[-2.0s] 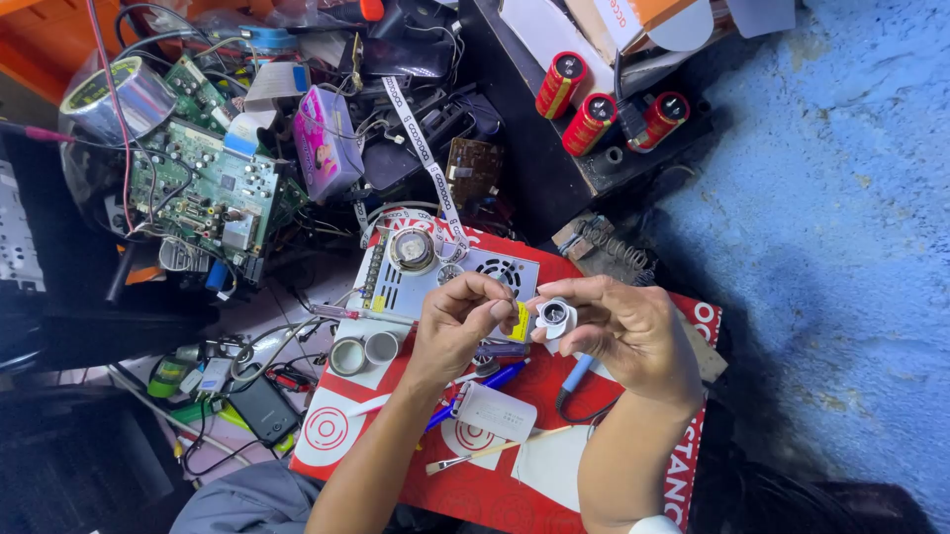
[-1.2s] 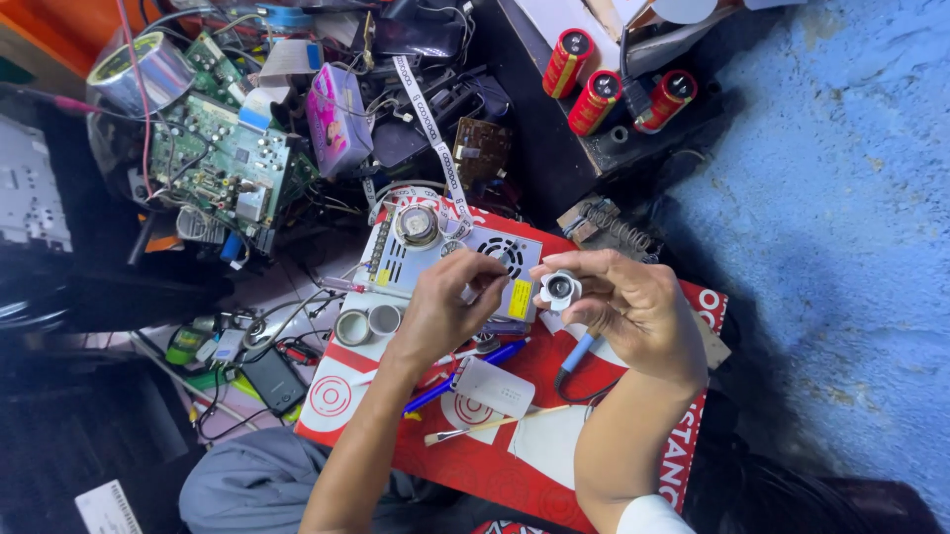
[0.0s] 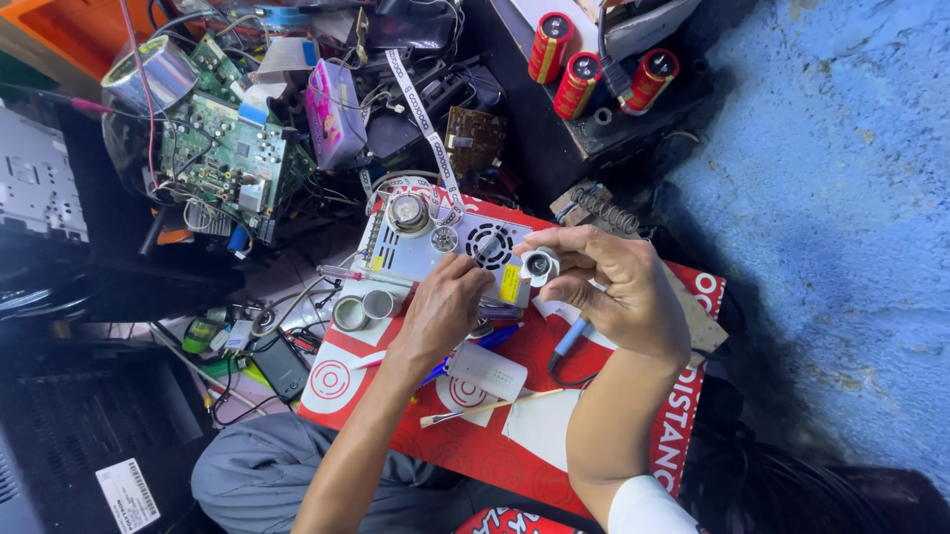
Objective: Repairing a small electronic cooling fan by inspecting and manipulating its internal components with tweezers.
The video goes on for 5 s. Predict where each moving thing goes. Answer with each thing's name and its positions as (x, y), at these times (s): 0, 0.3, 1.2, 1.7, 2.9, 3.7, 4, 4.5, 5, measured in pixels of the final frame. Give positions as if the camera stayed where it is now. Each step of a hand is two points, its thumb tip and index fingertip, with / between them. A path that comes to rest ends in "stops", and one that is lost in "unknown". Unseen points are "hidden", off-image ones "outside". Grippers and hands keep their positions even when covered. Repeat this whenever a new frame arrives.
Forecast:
small white fan rotor: (539, 266) (539, 265) (541, 265) (542, 264) (547, 261) (542, 255) (550, 251) (579, 230) (590, 223)
long metal tweezers: (398, 282) (398, 282) (398, 282) (398, 282) (398, 282) (472, 255) (417, 193) (462, 180) (483, 183)
left hand: (483, 281)/(489, 285) (482, 280)/(490, 285) (487, 282)/(490, 281) (480, 280)/(488, 278) (475, 287)/(479, 283) (460, 269)/(462, 266) (428, 214)/(431, 201) (483, 195)/(459, 168) (508, 202)/(472, 167)
right hand: (538, 288)/(528, 241) (538, 286)/(528, 242) (538, 284)/(531, 240) (539, 284)/(532, 238) (546, 280)/(538, 236) (542, 274)/(533, 230) (548, 271)/(542, 229) (584, 247)/(571, 205) (605, 235)/(591, 200)

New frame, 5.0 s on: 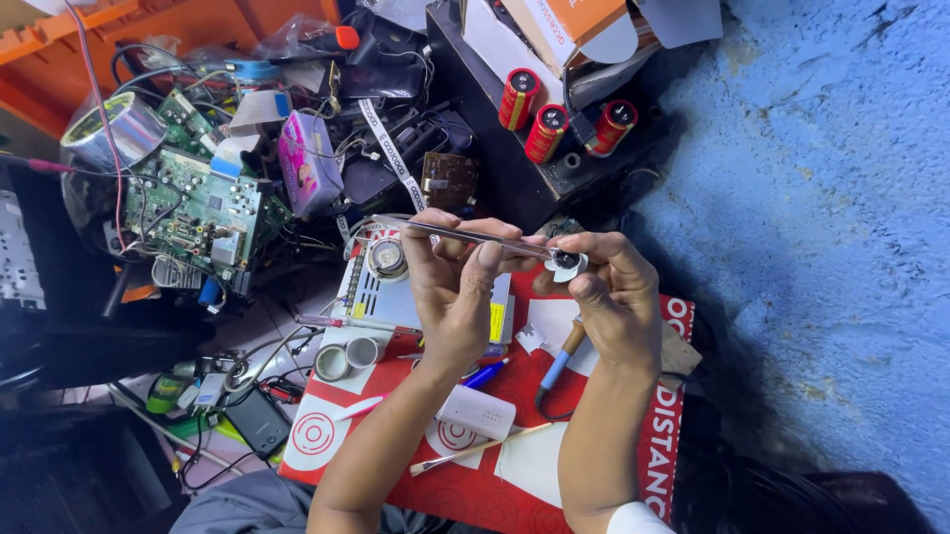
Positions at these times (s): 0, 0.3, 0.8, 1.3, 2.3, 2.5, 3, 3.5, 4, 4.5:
small white fan rotor: (566, 263) (560, 257) (513, 232) (489, 245) (502, 242) (497, 244) (476, 251) (444, 256) (426, 263) (427, 259)
long metal tweezers: (463, 234) (459, 226) (428, 190) (366, 201) (361, 328) stops
left hand: (487, 250)/(452, 218) (488, 237)/(457, 207) (455, 204)/(438, 179) (415, 223)/(394, 192) (436, 324)/(441, 303) (436, 325)/(439, 302) (354, 225)/(428, 189) (363, 216)/(455, 168) (343, 232)/(440, 177) (335, 241)/(433, 180)
right hand: (580, 275)/(565, 240) (572, 268)/(559, 241) (519, 245)/(521, 219) (489, 261)/(497, 221) (508, 249)/(500, 219) (504, 250)/(496, 222) (471, 262)/(478, 222) (436, 267)/(438, 243) (437, 253)/(431, 235) (433, 259)/(426, 231)

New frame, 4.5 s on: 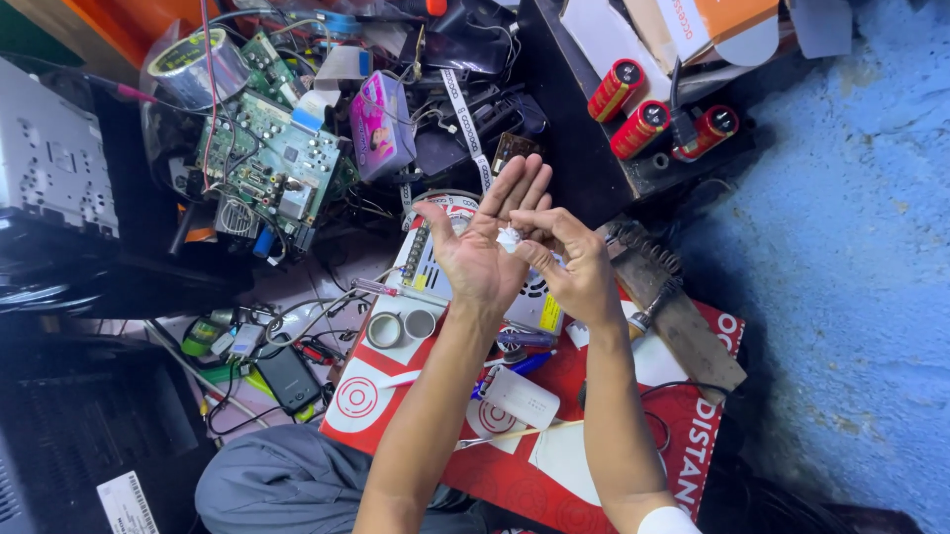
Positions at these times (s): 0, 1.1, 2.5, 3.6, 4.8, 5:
left hand: (412, 208)/(520, 159) (413, 215)/(516, 166) (409, 216)/(513, 166) (413, 218)/(515, 168) (432, 210)/(527, 174) (432, 212)/(526, 173)
right hand: (516, 240)/(512, 210) (493, 260)/(496, 234) (517, 241)/(507, 218) (536, 230)/(519, 212) (510, 254)/(507, 227) (520, 251)/(514, 221)

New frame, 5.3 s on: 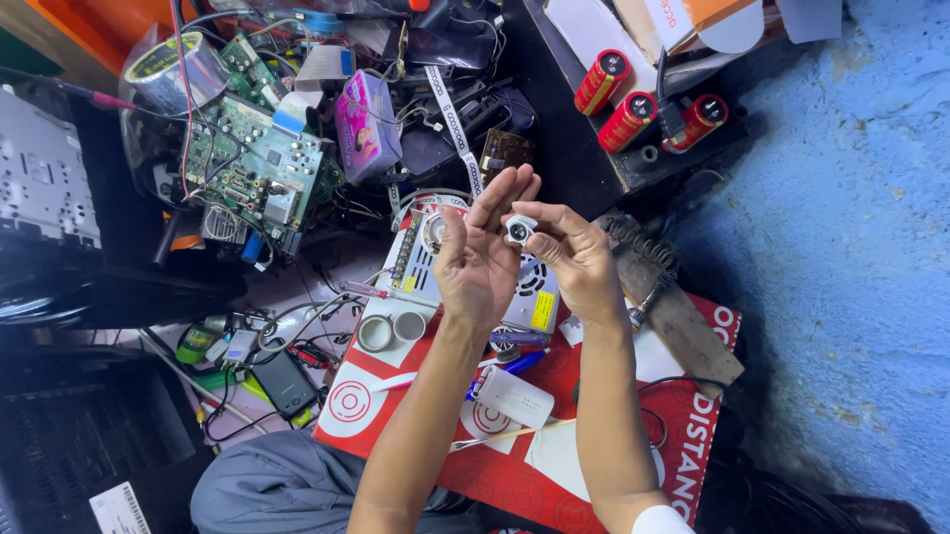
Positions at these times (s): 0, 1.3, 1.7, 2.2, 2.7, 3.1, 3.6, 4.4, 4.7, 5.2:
small white fan rotor: (520, 230) (544, 219) (545, 220) (548, 217) (519, 220) (532, 215) (532, 215) (530, 219) (533, 219) (541, 216)
long metal tweezers: (422, 301) (422, 301) (422, 301) (506, 230) (402, 195) (432, 209) (447, 213) (450, 212) (452, 216) (460, 221)
left hand: (435, 210)/(512, 169) (518, 260)/(514, 259) (504, 284)/(503, 281) (499, 241)/(491, 241) (420, 194)/(403, 174) (448, 212)/(445, 199) (475, 217)/(466, 206) (477, 215)/(473, 209) (473, 219)/(467, 211) (480, 224)/(473, 216)
right hand: (528, 234)/(518, 203) (557, 224)/(539, 199) (556, 224)/(539, 198) (559, 224)/(544, 198) (524, 230)/(519, 205) (541, 224)/(531, 201) (538, 223)/(532, 198) (545, 221)/(531, 202) (545, 222)/(535, 199) (554, 222)/(545, 197)

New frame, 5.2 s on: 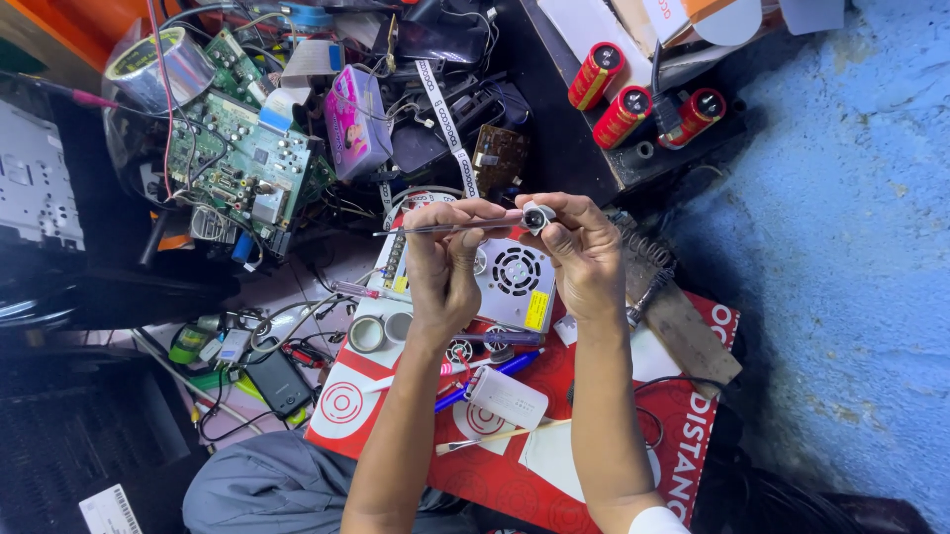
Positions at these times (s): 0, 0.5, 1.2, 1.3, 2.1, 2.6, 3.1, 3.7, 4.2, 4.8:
small white fan rotor: (536, 218) (536, 217) (541, 216) (542, 215) (540, 217) (542, 222) (547, 229) stops
long metal tweezers: (448, 227) (446, 228) (450, 232) (452, 232) (453, 247) (453, 253) (479, 283) (468, 279) (476, 283) (478, 288)
left hand: (472, 228)/(465, 220) (472, 229)/(465, 221) (471, 233)/(464, 221) (472, 233)/(465, 223) (479, 237)/(477, 233) (480, 244)/(477, 246) (507, 263)/(512, 264) (499, 267)/(504, 268) (506, 273)/(511, 269) (505, 273)/(512, 273)
right hand: (549, 224)/(540, 198) (551, 223)/(542, 197) (559, 220)/(546, 189) (562, 219)/(548, 187) (560, 221)/(542, 186) (559, 228)/(542, 193) (554, 239)/(539, 213) (554, 244)/(543, 223) (558, 244)/(548, 223) (562, 245)/(551, 222)

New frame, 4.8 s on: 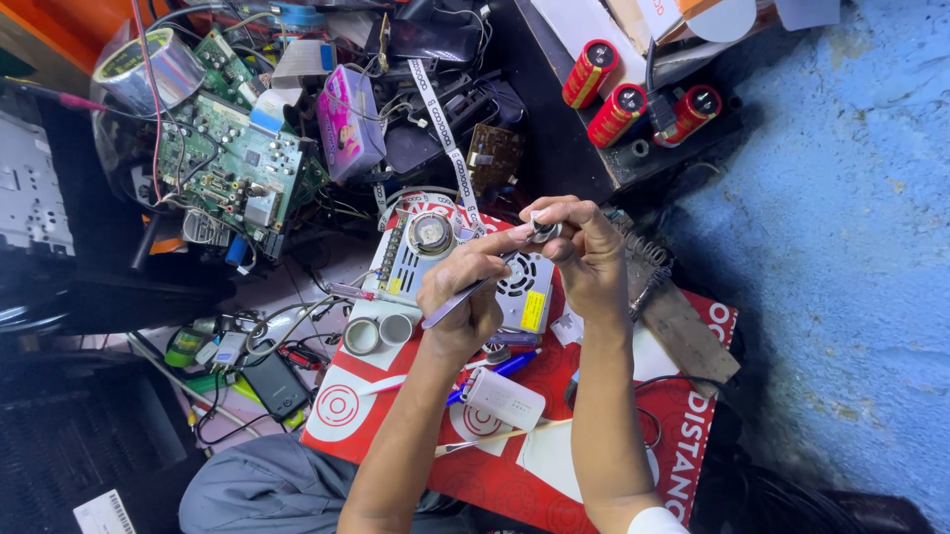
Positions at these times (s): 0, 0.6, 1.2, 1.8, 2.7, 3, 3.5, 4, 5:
small white fan rotor: (543, 230) (542, 230) (538, 231) (536, 229) (531, 230) (531, 230) (534, 229) (533, 253) (521, 242)
long metal tweezers: (469, 289) (467, 291) (464, 288) (463, 286) (470, 278) (472, 277) (442, 237) (503, 267) (509, 288)
left hand: (497, 274)/(505, 273) (496, 274)/(505, 268) (494, 273)/(499, 269) (489, 271)/(495, 267) (492, 267)/(499, 263) (493, 270)/(499, 266) (457, 236)/(453, 227) (495, 283)/(492, 273) (502, 238)/(508, 222)
right hand: (556, 244)/(546, 221) (552, 248)/(542, 220) (549, 248)/(536, 219) (543, 245)/(532, 217) (546, 223)/(530, 218) (545, 223)/(535, 226) (555, 216)/(542, 226) (537, 238)/(530, 250) (530, 228)/(520, 237)

